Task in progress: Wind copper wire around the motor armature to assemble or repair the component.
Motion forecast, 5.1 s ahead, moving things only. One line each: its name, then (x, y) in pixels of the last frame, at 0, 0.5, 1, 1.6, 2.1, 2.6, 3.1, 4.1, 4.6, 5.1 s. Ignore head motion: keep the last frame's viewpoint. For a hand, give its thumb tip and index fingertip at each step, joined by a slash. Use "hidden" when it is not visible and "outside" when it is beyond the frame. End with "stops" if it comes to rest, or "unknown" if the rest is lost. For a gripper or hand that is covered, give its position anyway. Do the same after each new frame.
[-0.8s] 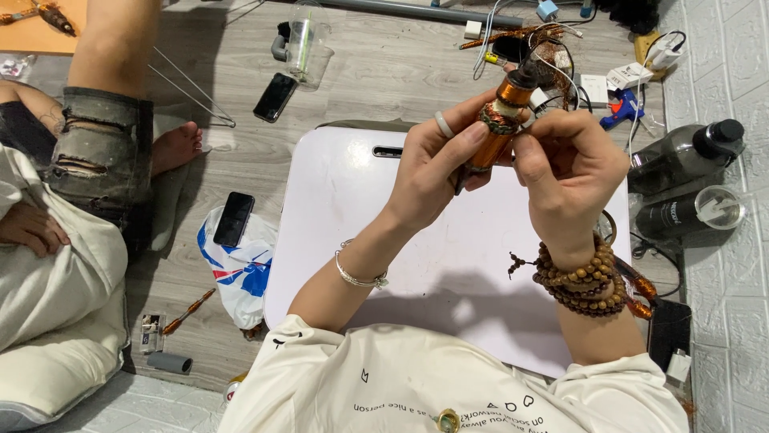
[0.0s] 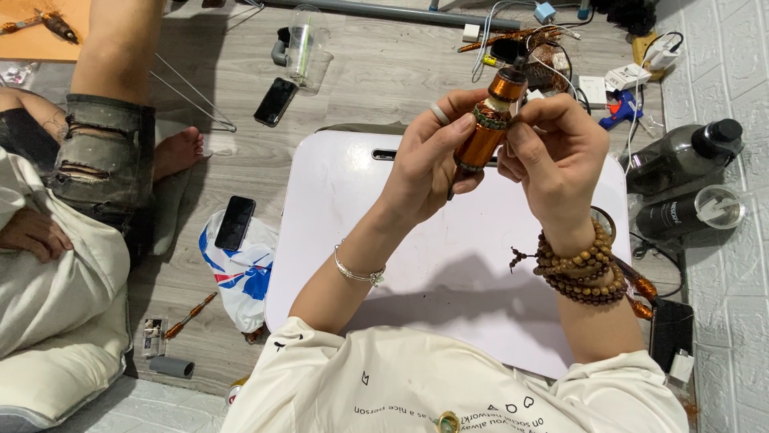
copper-wound motor armature: (490, 121) (489, 112) (488, 111) (485, 107) (489, 108) (486, 109) (482, 112) (487, 102) (496, 107) (487, 109)
left hand: (468, 122)/(493, 97) (465, 108)/(486, 90) (460, 106)/(485, 90) (481, 121)/(490, 87) (476, 121)/(498, 94) (468, 123)/(491, 98) (464, 118)/(495, 97) (470, 112)/(484, 80) (473, 117)/(484, 90) (478, 124)/(487, 96)

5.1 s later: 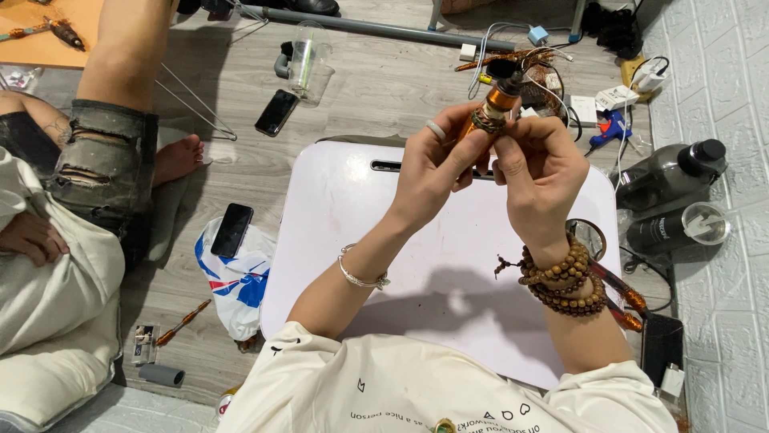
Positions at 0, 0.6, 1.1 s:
left hand: (478, 137)/(488, 110) (462, 128)/(502, 119) (466, 131)/(504, 123)

